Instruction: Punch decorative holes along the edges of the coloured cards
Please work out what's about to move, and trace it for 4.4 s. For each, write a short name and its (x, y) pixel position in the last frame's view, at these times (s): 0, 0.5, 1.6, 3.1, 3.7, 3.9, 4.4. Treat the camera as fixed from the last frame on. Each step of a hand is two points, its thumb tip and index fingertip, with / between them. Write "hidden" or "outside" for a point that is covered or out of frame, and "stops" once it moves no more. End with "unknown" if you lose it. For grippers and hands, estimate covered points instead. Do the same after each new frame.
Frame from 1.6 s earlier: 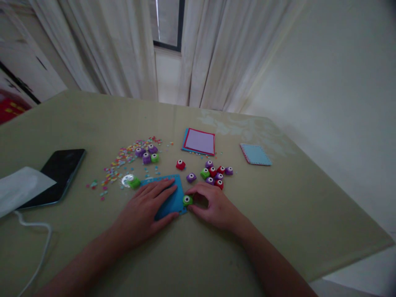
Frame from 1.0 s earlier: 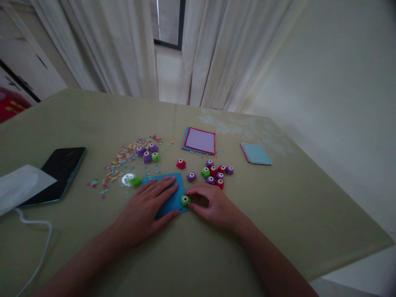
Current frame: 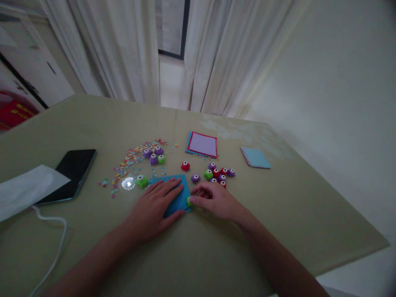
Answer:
blue card: (174, 195) (174, 195) (174, 194) (174, 197) (176, 209) (175, 207) (172, 200)
green craft punch: (190, 201) (190, 201) (189, 201) hidden hidden hidden (216, 189)
green craft punch: (161, 159) (161, 159) (161, 159) (162, 159) (186, 179) (192, 187) (187, 195)
left hand: (181, 210)/(184, 186) (183, 210)/(185, 186) (184, 210)/(185, 187) (183, 211)/(185, 188) (182, 223)/(190, 197) (180, 219)/(186, 192) (174, 207)/(175, 182)
right hand: (188, 200)/(191, 197) (186, 201)/(191, 198) (186, 202)/(198, 200) (164, 164)/(160, 158) (184, 183)/(186, 178) (188, 189)/(192, 185) (190, 200)/(187, 193)

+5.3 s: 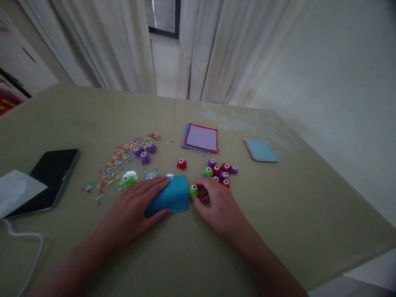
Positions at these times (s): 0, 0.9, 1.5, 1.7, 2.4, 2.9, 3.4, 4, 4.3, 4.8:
green craft punch: (194, 190) (192, 193) (192, 193) (191, 195) stops
right hand: (196, 197)/(194, 191) (196, 200)/(192, 192) (196, 199)/(190, 192) (196, 201)/(191, 192) (191, 198)/(185, 190) (192, 198)/(184, 190) (193, 199)/(184, 192) (190, 190)/(192, 190) (186, 188)/(193, 189) (185, 196)/(194, 191)

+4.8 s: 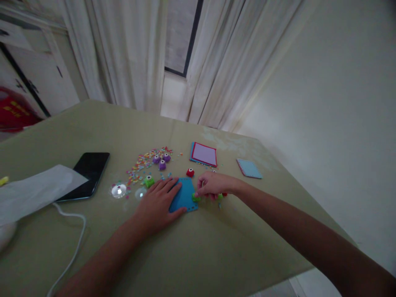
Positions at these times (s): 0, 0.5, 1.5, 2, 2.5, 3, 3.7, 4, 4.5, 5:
blue card: (183, 195) (183, 195) (184, 195) (182, 200) (182, 204) (182, 202) (195, 200) stops
green craft punch: (196, 197) (200, 193) (206, 185) stops
purple craft punch: (162, 165) (162, 165) (162, 165) (161, 164) hidden hidden (212, 194) (211, 197) (212, 196) (210, 199)
left hand: (184, 207)/(182, 184) (184, 207)/(182, 184) (185, 206)/(182, 184) (183, 209)/(184, 187) (182, 216)/(185, 192) (181, 213)/(185, 190) (198, 210)/(200, 186) (200, 208)/(202, 187) (201, 210)/(202, 186) (201, 209)/(201, 184)

